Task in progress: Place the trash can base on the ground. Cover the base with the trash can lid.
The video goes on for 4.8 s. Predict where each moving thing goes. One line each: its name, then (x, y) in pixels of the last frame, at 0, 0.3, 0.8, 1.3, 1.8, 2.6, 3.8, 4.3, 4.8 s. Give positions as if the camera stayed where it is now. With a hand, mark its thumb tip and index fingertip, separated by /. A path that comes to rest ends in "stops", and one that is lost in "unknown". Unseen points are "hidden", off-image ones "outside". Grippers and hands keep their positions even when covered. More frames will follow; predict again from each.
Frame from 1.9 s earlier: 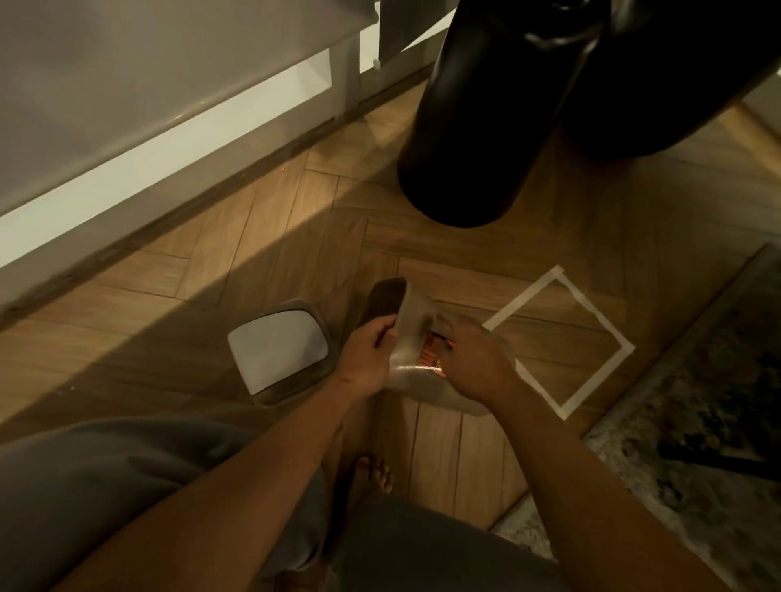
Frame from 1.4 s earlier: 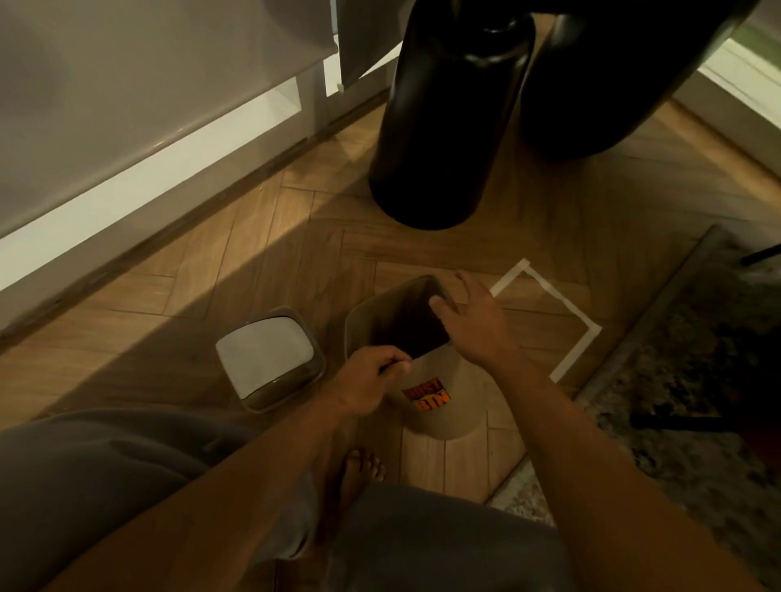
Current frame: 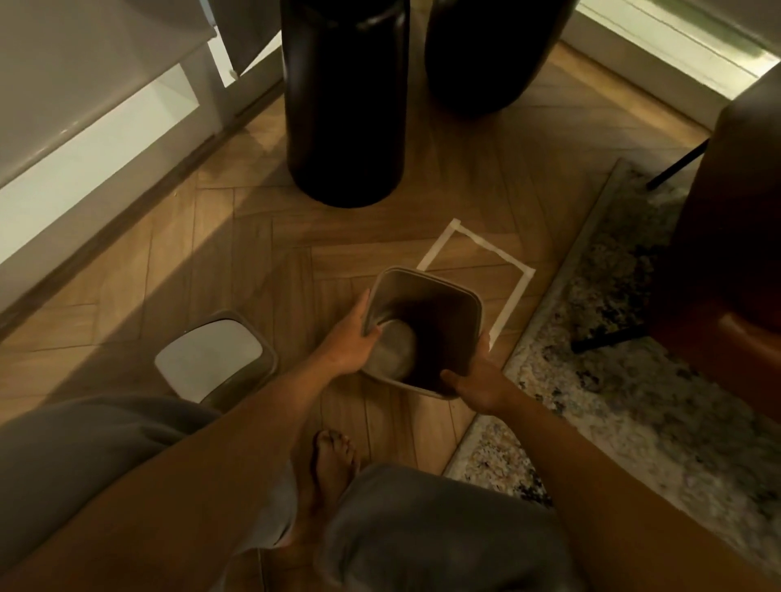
beige trash can base with orange label: (422, 332) (431, 340) (440, 347) (430, 347) (417, 375) stops
trash can lid with white swing flap: (215, 360) (215, 360) (215, 360) (215, 360) (215, 360) (207, 359) (221, 349) (213, 291) (245, 335)
left hand: (384, 325)/(373, 285) (395, 327)/(381, 289) (403, 333)/(392, 294) (363, 317)/(354, 294) (234, 309)/(229, 299) (188, 358)/(155, 367) (205, 340)/(171, 349) (190, 287)/(160, 265) (221, 331)/(205, 283)
right hand: (445, 375)/(473, 332) (445, 384)/(470, 347) (453, 391)/(479, 364) (424, 341)/(461, 298) (328, 284)/(345, 248) (246, 345)/(257, 327) (239, 364)/(252, 338) (227, 267)/(249, 243) (266, 328)/(285, 246)

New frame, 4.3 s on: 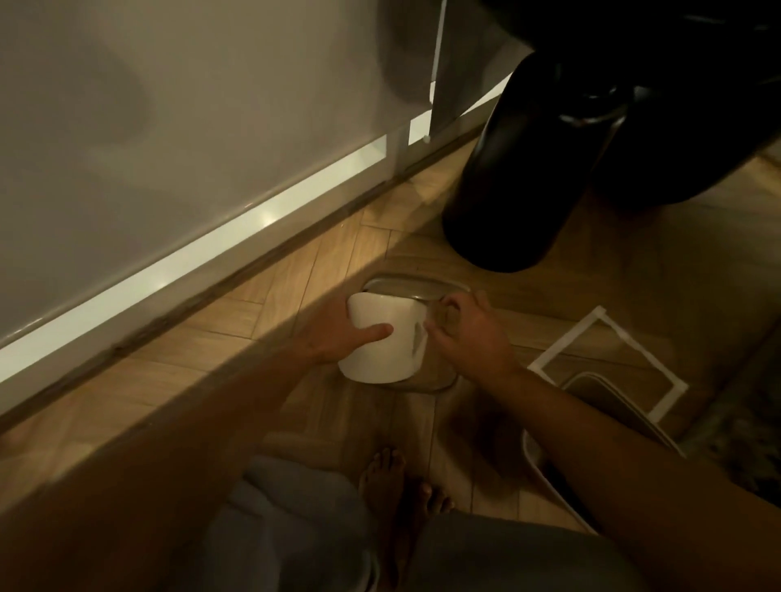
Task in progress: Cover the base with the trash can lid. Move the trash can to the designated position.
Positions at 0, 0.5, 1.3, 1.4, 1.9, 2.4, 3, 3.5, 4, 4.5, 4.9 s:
trash can lid with white swing flap: (398, 336) (450, 400) (613, 473) (626, 480) (656, 462) (632, 452) (617, 469) (614, 473) (619, 480) (602, 469) (616, 473)
left hand: (394, 332)/(363, 302) (452, 398)/(437, 345) (618, 427)/(576, 391) (631, 426)/(593, 394) (641, 398)/(619, 408) (621, 402)/(600, 399) (598, 420)/(574, 404) (595, 423)/(572, 413) (590, 508)/(584, 413) (531, 496)/(544, 419) (567, 507)/(580, 395)
right hand: (425, 322)/(444, 302) (494, 409)/(514, 328) (691, 540)/(729, 495) (708, 551)/(740, 506) (773, 517)/(774, 481) (717, 494)/(697, 470) (681, 521)/(686, 496) (673, 527)/(678, 501) (606, 550)/(706, 497) (585, 556)/(677, 509) (609, 545)/(690, 486)

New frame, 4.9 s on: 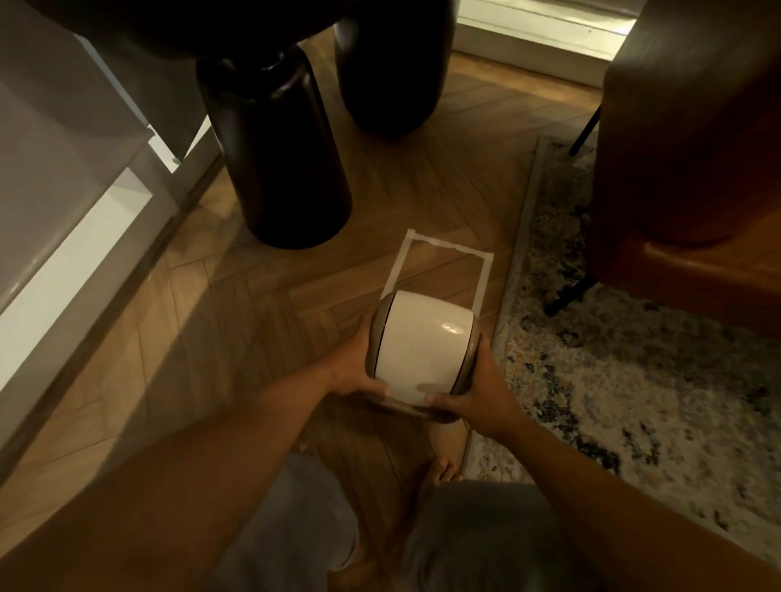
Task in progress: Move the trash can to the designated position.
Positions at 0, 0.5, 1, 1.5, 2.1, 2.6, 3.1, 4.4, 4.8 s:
beige trash can base with orange label: (410, 378) (410, 378) hidden hidden hidden hidden (441, 271) (440, 228) (439, 229)
trash can lid with white swing flap: (422, 350) (423, 352) (421, 360) (421, 355) (433, 313) (444, 268) (457, 215) (453, 169) (453, 171)
left hand: (393, 397)/(374, 310) (403, 384)/(379, 290) (394, 416)/(373, 323) (400, 378)/(374, 331) (412, 333)/(387, 300) (426, 286)/(399, 257) (440, 229)/(417, 205) (434, 178)/(416, 162) (409, 176)/(404, 167)
right hand: (425, 403)/(460, 328) (436, 387)/(460, 314) (422, 410)/(468, 335) (424, 398)/(467, 354) (434, 353)/(482, 314) (448, 305)/(494, 268) (461, 248)/(497, 217) (461, 199)/(487, 172) (494, 185)/(481, 193)

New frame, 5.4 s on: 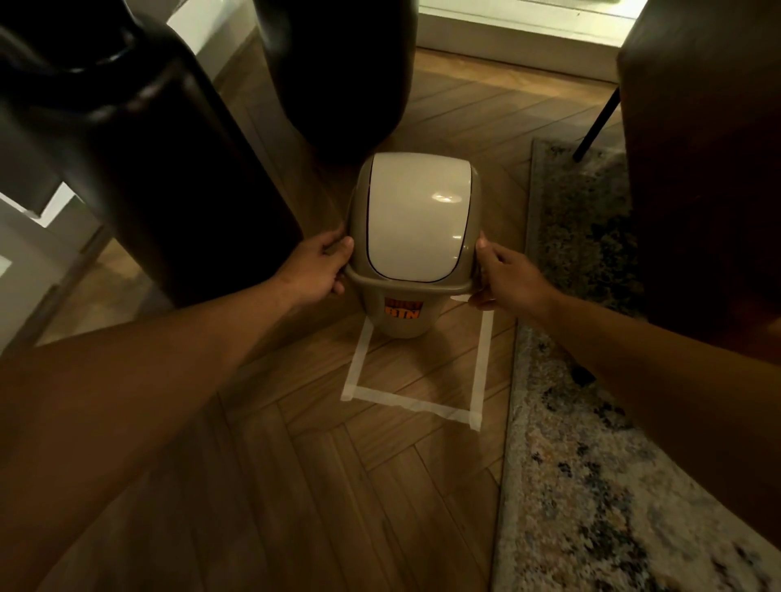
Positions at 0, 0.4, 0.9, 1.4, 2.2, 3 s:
beige trash can base with orange label: (406, 299) (413, 318) (425, 336) (432, 356) (432, 350) (432, 350)
trash can lid with white swing flap: (416, 220) (423, 237) (441, 254) (455, 277) (454, 267) (453, 267)
left hand: (350, 239)/(342, 220) (356, 257)/(349, 235) (372, 272)/(362, 249) (380, 293)/(373, 266) (418, 334)/(396, 236) (416, 335)/(403, 242)
right hand: (479, 238)/(463, 245) (488, 258)/(469, 264) (508, 280)/(487, 281) (522, 306)/(512, 285) (467, 345)/(509, 272) (469, 342)/(510, 270)

